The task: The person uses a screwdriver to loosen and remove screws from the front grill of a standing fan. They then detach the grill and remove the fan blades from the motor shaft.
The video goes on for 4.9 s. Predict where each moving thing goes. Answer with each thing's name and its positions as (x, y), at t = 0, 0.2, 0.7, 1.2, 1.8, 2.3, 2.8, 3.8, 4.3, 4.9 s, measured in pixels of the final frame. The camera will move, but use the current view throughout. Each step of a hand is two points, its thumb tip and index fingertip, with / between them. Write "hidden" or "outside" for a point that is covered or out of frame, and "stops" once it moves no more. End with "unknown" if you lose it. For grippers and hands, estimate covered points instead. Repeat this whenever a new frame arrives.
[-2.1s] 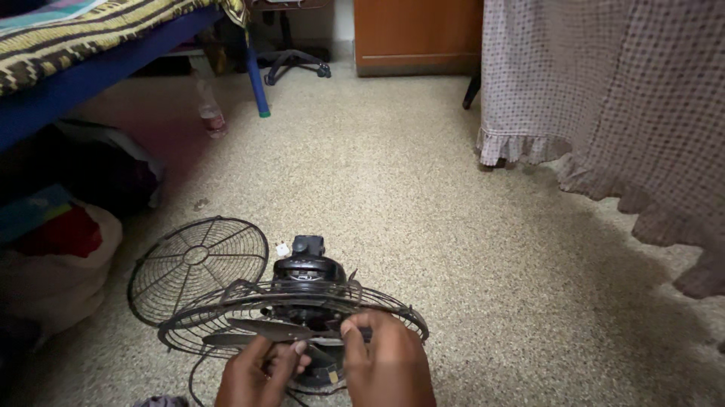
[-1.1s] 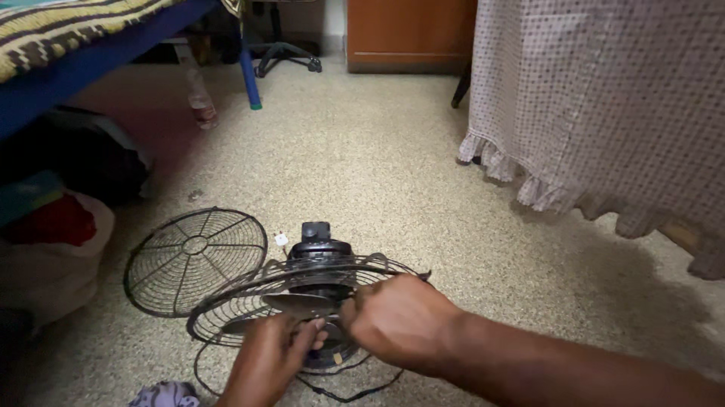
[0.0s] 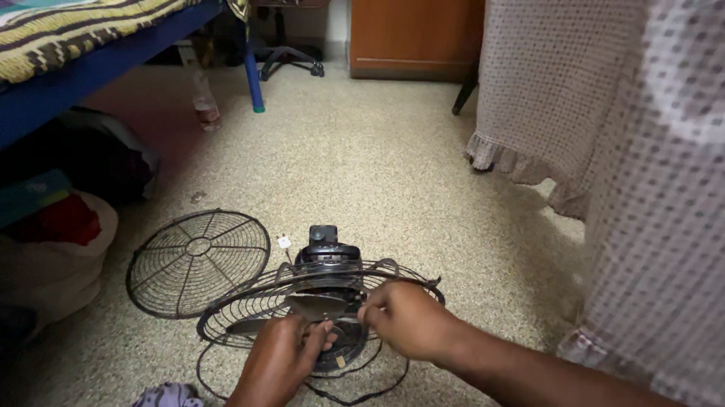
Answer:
black table fan with rear wire guard: (326, 287) (325, 285) (323, 292) (325, 302) (333, 296) (337, 286) (335, 287) (328, 291) (323, 286) (324, 282)
dark metal fan blades: (326, 314) (325, 312) (313, 326) (320, 343) (326, 335) (324, 311) (316, 305) (324, 309) (326, 307) (322, 317)
left hand: (325, 326)/(320, 335) (326, 329)/(321, 334) (323, 335)/(313, 321) (315, 341)/(310, 331) (326, 333)/(327, 321) (335, 325)/(335, 329) (328, 330)/(334, 334) (328, 330)/(330, 336) (329, 327)/(327, 342) (330, 332)/(325, 310)
right hand: (364, 315)/(369, 326) (362, 315)/(370, 323) (394, 331)/(396, 329) (379, 332)/(372, 328) (380, 337)/(368, 324) (378, 321)/(380, 323) (358, 327)/(372, 328) (360, 320)/(363, 312) (360, 306)/(368, 302) (396, 326)/(391, 324)

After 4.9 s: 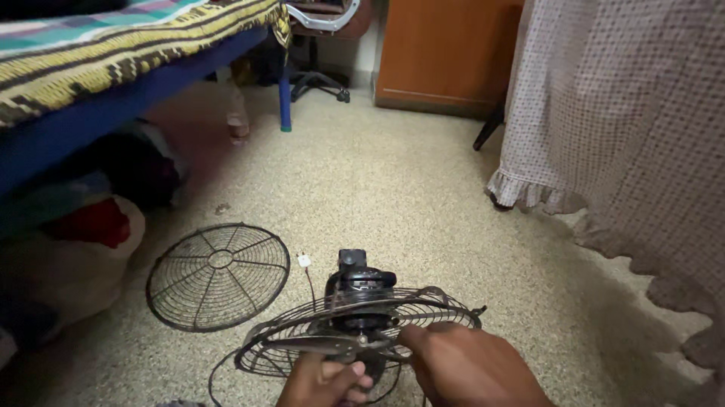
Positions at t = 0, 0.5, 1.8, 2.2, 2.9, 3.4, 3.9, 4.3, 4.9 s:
black table fan with rear wire guard: (359, 313) (362, 316) (363, 318) (361, 320) (365, 327) (366, 327) (365, 321) stops
left hand: (360, 364)/(353, 340) (356, 359)/(356, 346) (365, 358)/(367, 355) (363, 360)/(365, 355) (369, 363)/(373, 355) (366, 365)/(369, 365) (366, 359)/(363, 364) (365, 359)/(364, 365) (366, 361)/(371, 360)
right hand: (435, 365)/(429, 363) (409, 355)/(401, 354) (391, 357)/(399, 356) (400, 363)/(398, 357) (387, 345)/(392, 340) (383, 369)/(392, 347) (393, 345)/(404, 333) (393, 338)/(404, 327) (401, 371)/(404, 350)

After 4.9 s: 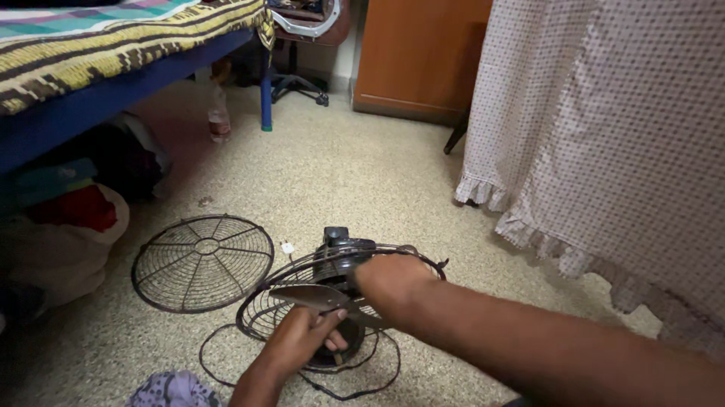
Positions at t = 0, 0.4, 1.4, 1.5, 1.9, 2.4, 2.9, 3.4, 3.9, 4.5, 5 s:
right hand: (372, 315)/(374, 300) (389, 302)/(394, 303) (371, 302)/(370, 302) (373, 308)/(374, 305) (376, 306)/(379, 306) (380, 305)/(374, 301) (381, 301)/(383, 301) (379, 298)/(394, 306) (375, 307)/(383, 308) (363, 302)/(368, 302) (360, 305)/(365, 298)

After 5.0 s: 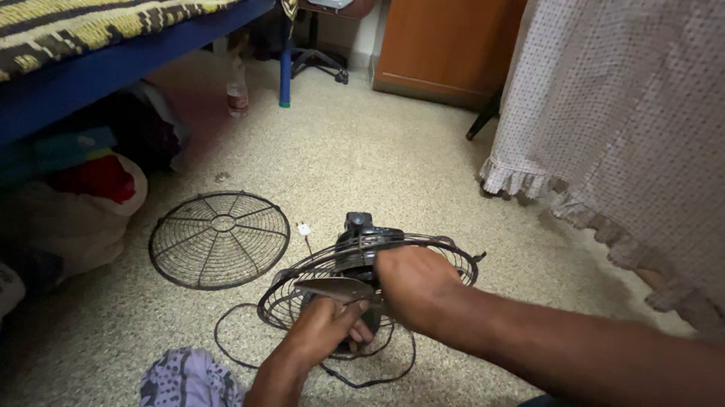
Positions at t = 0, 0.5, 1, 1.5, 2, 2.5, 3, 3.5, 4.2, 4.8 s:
left hand: (364, 304)/(370, 312) (365, 305)/(370, 309) (364, 304)/(370, 309) (368, 302)/(373, 308) (368, 304)/(374, 309) (370, 305)/(371, 306) (364, 311)/(360, 294) (357, 306)/(359, 305) (361, 304)/(365, 306) (359, 307)/(362, 320)
right hand: (390, 294)/(394, 288) (382, 310)/(399, 292) (405, 304)/(396, 277) (400, 293)/(412, 282) (401, 291)/(407, 294) (425, 296)/(433, 281) (440, 327)/(445, 337) (439, 333)/(439, 331) (407, 291)/(410, 290) (418, 293)/(421, 301)

